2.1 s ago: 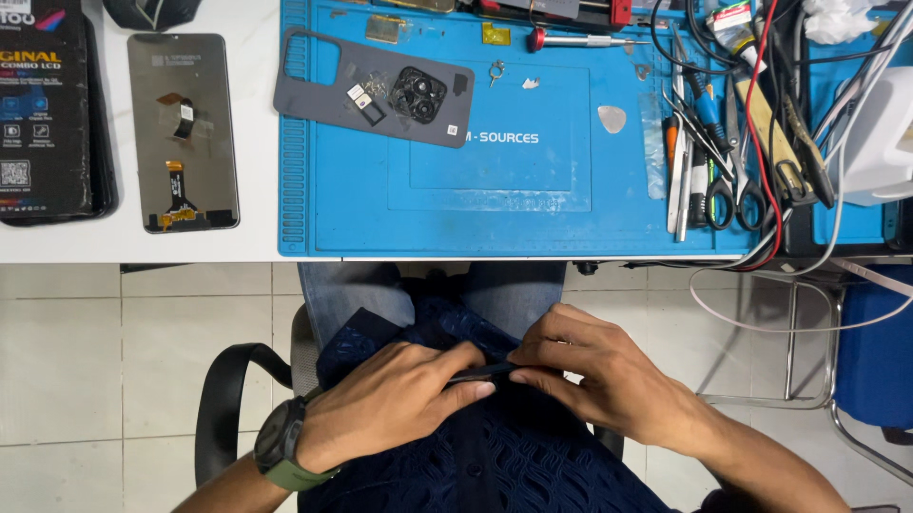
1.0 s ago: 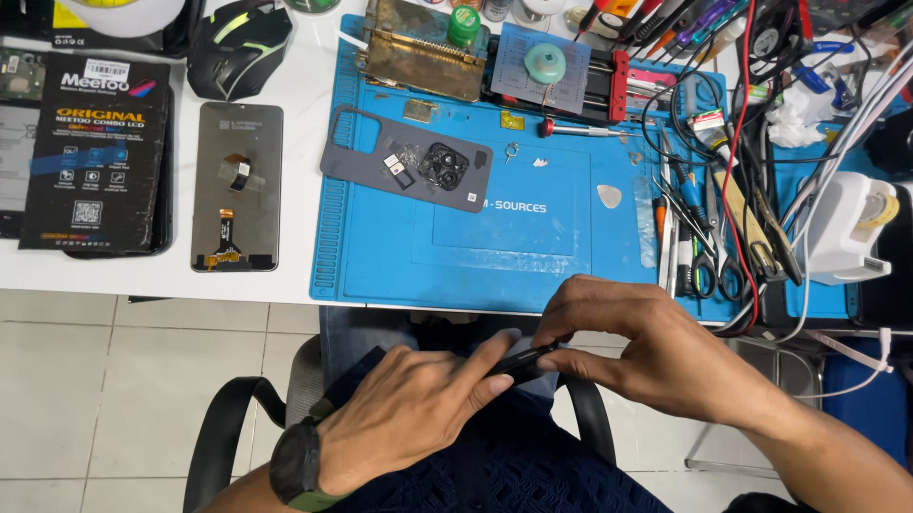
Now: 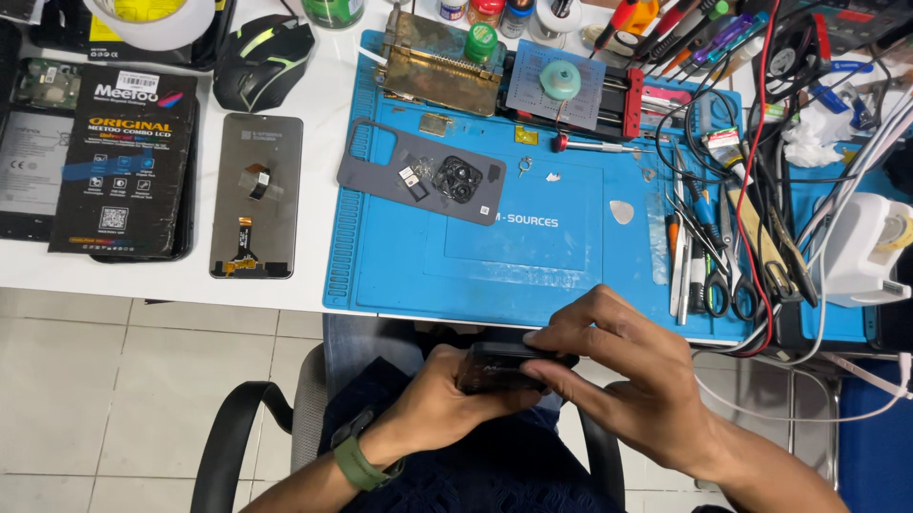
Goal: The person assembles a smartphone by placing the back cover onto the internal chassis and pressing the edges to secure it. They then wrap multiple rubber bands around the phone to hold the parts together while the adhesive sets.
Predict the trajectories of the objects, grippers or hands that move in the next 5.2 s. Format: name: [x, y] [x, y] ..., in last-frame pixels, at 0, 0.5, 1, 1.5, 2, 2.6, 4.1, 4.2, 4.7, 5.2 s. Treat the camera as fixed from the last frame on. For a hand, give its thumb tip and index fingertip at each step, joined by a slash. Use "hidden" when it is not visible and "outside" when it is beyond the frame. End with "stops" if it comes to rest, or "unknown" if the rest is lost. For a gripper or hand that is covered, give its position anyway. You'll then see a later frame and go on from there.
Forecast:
black smartphone: [514, 366] [509, 347] [426, 282] [429, 281] [516, 344] [399, 251] [435, 248] [472, 257] [497, 442] [497, 469]
clear printed screen film: [511, 370] [506, 352] [421, 283] [424, 282] [516, 347] [398, 253] [435, 248] [472, 257] [497, 442] [497, 469]
left hand: [535, 398]/[543, 379] [539, 380]/[549, 339] [467, 302]/[461, 248] [480, 302]/[471, 262] [564, 365]/[554, 324] [444, 239]/[436, 233] [457, 236]/[464, 198] [487, 245]/[514, 225] [500, 443]/[485, 446] [507, 386]/[457, 383]
right hand: [526, 368]/[536, 340] [538, 358]/[558, 311] [508, 364]/[543, 313] [506, 352]/[523, 336] [558, 296]/[569, 273] [488, 303]/[505, 277] [468, 372]/[475, 340] [490, 381]/[513, 305] [542, 378]/[535, 360] [523, 387]/[534, 383]

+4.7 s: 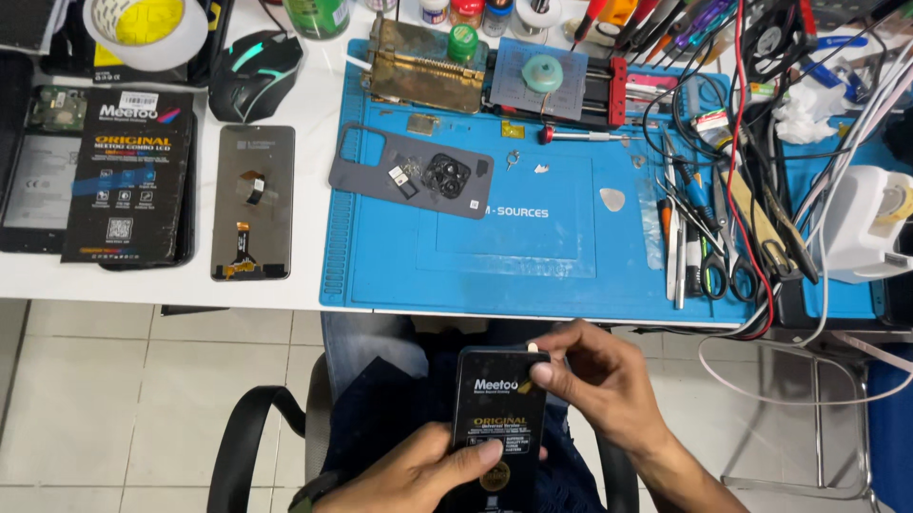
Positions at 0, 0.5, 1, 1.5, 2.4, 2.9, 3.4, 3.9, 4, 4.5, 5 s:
black smartphone: [498, 435] [497, 460] [496, 453] [491, 431] [477, 326] [445, 275] [486, 312] [408, 164] [410, 162] [363, 176] [208, 448]
clear printed screen film: [498, 435] [497, 455] [495, 448] [490, 426] [476, 323] [445, 273] [486, 310] [449, 300] [456, 308] [465, 452] [154, 194]
left hand: [499, 434]/[489, 441] [503, 376]/[454, 376] [475, 375]/[459, 368] outside/[443, 350] [482, 324]/[520, 327] [495, 296]/[494, 239] [468, 276]/[540, 294] [413, 139]/[451, 122] [431, 146]/[448, 115] [378, 150]/[388, 120] [219, 434]/[224, 391]
right hand: [539, 368]/[533, 352] [521, 379]/[533, 374] [532, 368]/[531, 367] [518, 487]/[536, 374] [487, 332]/[561, 232] [551, 281]/[538, 254] [516, 211]/[521, 197] [498, 373]/[495, 366] [501, 380]/[498, 372] [591, 454]/[587, 440] [151, 100]/[161, 98]

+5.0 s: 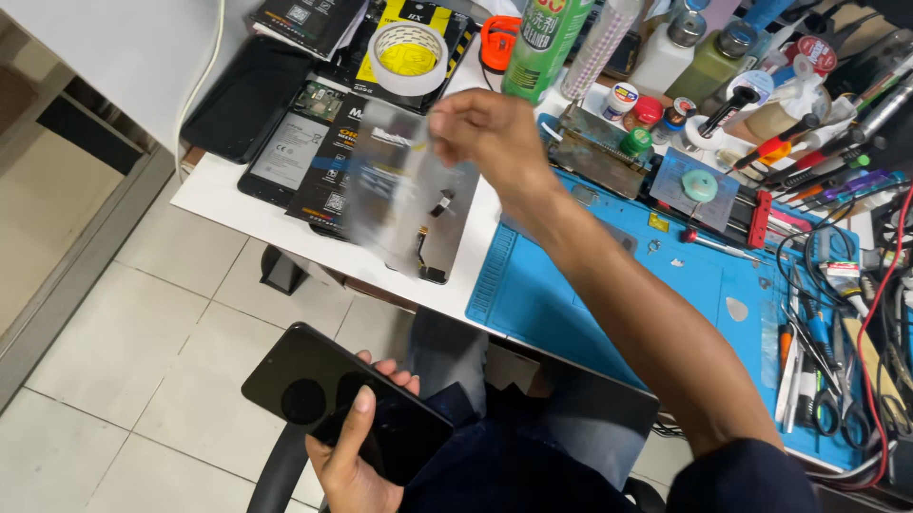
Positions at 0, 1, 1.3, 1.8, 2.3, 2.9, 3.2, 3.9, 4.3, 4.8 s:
black smartphone: [347, 403] [459, 339] [570, 337] [546, 309] [536, 304] [498, 303] [497, 303] [564, 280] [574, 309] [625, 366]
clear printed screen film: [388, 185] [348, 180] stops
green rubber band: hidden hidden hidden hidden hidden hidden hidden outside [680, 300] [680, 300]
yellow rubber band: hidden hidden hidden hidden hidden hidden hidden outside [688, 322] [688, 322]
dark green rubber band: hidden hidden hidden hidden hidden hidden hidden outside [727, 305] [731, 329]
left hand: [366, 393]/[365, 359] [480, 346]/[472, 315] [616, 344]/[597, 320] [592, 326]/[573, 321] [580, 318]/[564, 309] [549, 327]/[537, 320] [544, 328]/[533, 322] [605, 294]/[600, 278] [610, 303]/[602, 291] [655, 356]/[655, 326]
right hand: [427, 121]/[430, 121] [560, 379]/[543, 353] [691, 373]/[670, 374] [773, 96]/[790, 88] [900, 66]/[888, 72] [782, 78]/[797, 90] [761, 112]/[763, 121] outside [738, 304]/[730, 293] [683, 344]/[687, 320]

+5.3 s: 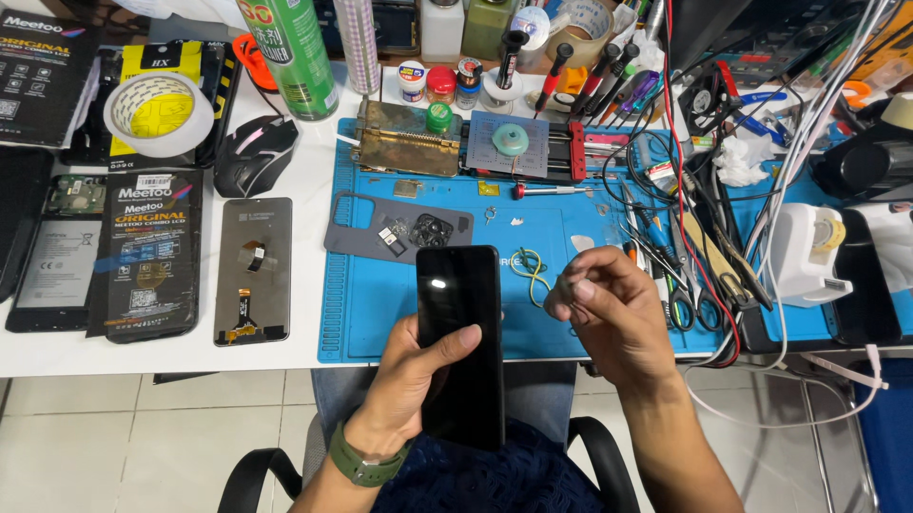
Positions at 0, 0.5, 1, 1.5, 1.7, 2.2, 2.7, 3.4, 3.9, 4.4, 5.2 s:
black smartphone: [461, 346] [447, 332] [461, 336] [489, 386] [493, 395] [476, 422] [426, 279] [453, 373] [497, 370] [472, 347] [494, 369]
green rubber band: [525, 262] [525, 262] [525, 262] [525, 262] [525, 262] [525, 262] [525, 262] [525, 262] [544, 271] [567, 281] [521, 319]
yellow rubber band: [536, 284] [536, 284] [540, 278] [506, 273] [481, 297] [603, 293] [586, 303] [568, 314] hidden hidden [568, 297]
dark green rubber band: [573, 306] [599, 222] stops
left hand: [480, 334]/[486, 319] [457, 320]/[456, 279] [443, 313]/[442, 284] [483, 349]/[490, 279] [488, 358]/[487, 333] [493, 395]/[502, 333] [397, 286]/[382, 276] [436, 369]/[436, 325] [477, 357]/[489, 317] [459, 338]/[466, 294] [482, 350]/[482, 335]
right hand: [574, 290]/[574, 272] [530, 281]/[541, 271] [545, 268]/[550, 266] [544, 283]/[501, 250] [534, 273]/[489, 252] [615, 306]/[609, 267] [502, 310]/[498, 283] [554, 286]/[551, 273] [515, 309]/[513, 309] [589, 280]/[594, 295] [590, 301]/[581, 260]

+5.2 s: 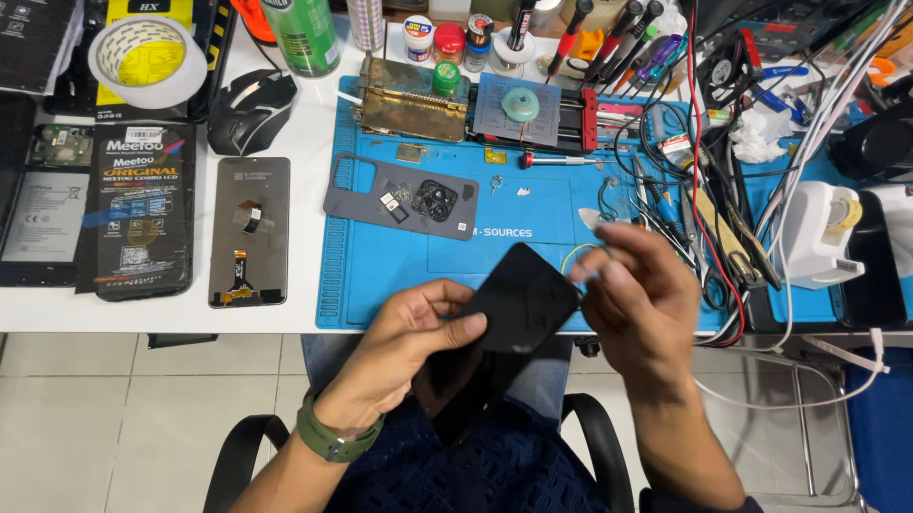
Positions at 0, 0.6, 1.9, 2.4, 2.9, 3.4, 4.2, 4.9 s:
black smartphone: [495, 342] [465, 311] [475, 443] [442, 303] [476, 436] [476, 366] [499, 383] [503, 392]
green rubber band: [526, 292] [488, 321] [499, 440] [468, 313] [499, 437] [492, 335] [513, 350] [520, 359]
left hand: [483, 322]/[484, 308] [450, 301]/[445, 283] [504, 414]/[512, 393] [419, 274]/[424, 233] [490, 408]/[511, 386] [461, 344]/[465, 294] [477, 351]/[470, 302] [485, 359]/[497, 305]
right hand: [598, 275]/[590, 233] [559, 400]/[549, 359] [568, 356]/[567, 379] [579, 438]/[583, 445] [562, 353]/[557, 373] [534, 328]/[551, 308] [582, 356]/[546, 311] [592, 365]/[557, 333]

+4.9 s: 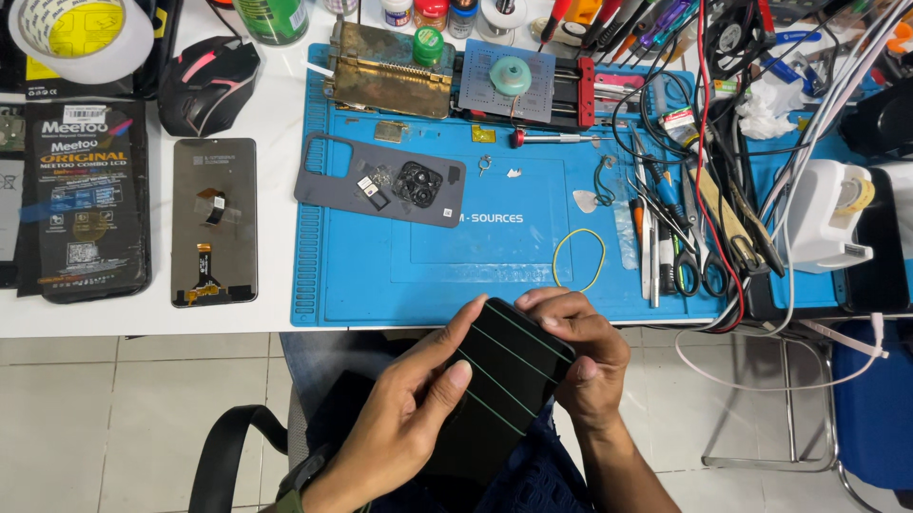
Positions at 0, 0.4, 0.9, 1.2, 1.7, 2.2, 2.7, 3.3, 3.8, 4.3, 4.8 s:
black smartphone: [488, 399] [485, 422] [484, 430] [483, 429] [493, 433] [490, 421] [490, 420] [490, 420] [488, 419] [481, 413] [481, 360]
green rubber band: [506, 363] [501, 398] [500, 401] [500, 401] [510, 407] [506, 390] [505, 392] [506, 392] [503, 391] [496, 385] [456, 362]
left hand: [468, 366]/[482, 303] [461, 411]/[449, 365] [461, 418]/[451, 373] [460, 422]/[453, 377] [468, 429]/[466, 376] [459, 417]/[455, 377] [460, 421]/[465, 354] [459, 419]/[463, 360] [457, 420]/[460, 360] [444, 414]/[434, 349] [486, 399]/[427, 308]
right hand: [584, 369]/[547, 332] [569, 406]/[531, 361] [547, 444]/[534, 365] [548, 453]/[532, 363] [583, 402]/[539, 368] [545, 458]/[531, 346] [553, 423]/[523, 355] [565, 400]/[523, 352] [554, 408]/[521, 352] [569, 397]/[517, 340] [521, 386]/[500, 357]

